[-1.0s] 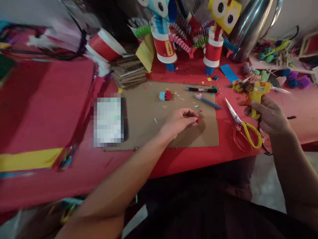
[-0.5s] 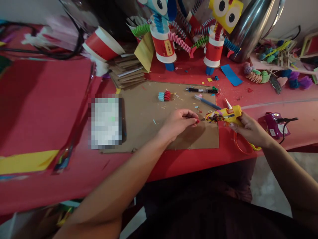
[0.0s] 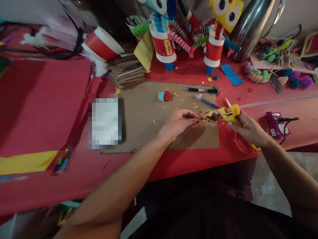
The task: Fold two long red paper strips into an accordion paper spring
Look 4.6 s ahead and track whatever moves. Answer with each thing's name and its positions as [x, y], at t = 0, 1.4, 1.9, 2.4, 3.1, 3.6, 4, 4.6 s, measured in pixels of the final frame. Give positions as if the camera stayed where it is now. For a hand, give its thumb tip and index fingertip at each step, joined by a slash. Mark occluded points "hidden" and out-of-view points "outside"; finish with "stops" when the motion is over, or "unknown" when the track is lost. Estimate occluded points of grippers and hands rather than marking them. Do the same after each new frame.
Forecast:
yellow hot glue gun: [225, 114] [224, 115] [224, 116] [253, 93] [253, 99] stops
blue craft knife: [207, 102] [207, 102] [207, 102] [207, 102] [213, 102] [207, 127] [208, 125] [206, 124]
right hand: [226, 123]/[221, 111] [226, 124]/[221, 113] [225, 124]/[221, 114] [251, 98]/[255, 104] [219, 109]/[214, 107] [219, 133]/[204, 124] [217, 132]/[206, 122] [215, 134]/[205, 121]

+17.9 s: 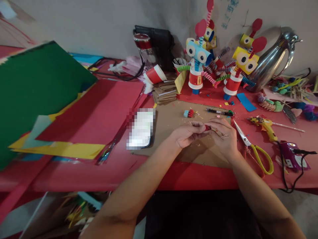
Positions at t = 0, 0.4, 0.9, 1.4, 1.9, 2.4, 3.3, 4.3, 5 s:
red accordion paper spring: [208, 127] [208, 128] [211, 125] [212, 122] [210, 121] [210, 123] [211, 122] [207, 124] [189, 108]
left hand: [209, 128]/[204, 128] [209, 128]/[204, 129] [210, 126]/[207, 126] [212, 126]/[210, 124] [210, 126]/[209, 122] [209, 127]/[210, 126] [210, 124]/[213, 124] [207, 124]/[206, 123] [189, 110]/[188, 109]
right hand: [207, 128]/[201, 126] [205, 129]/[203, 125] [206, 128]/[207, 122] [209, 127]/[211, 118] [213, 125]/[212, 118] [212, 125]/[210, 121] [213, 124]/[210, 121] [208, 127]/[204, 126] [215, 121]/[212, 118]

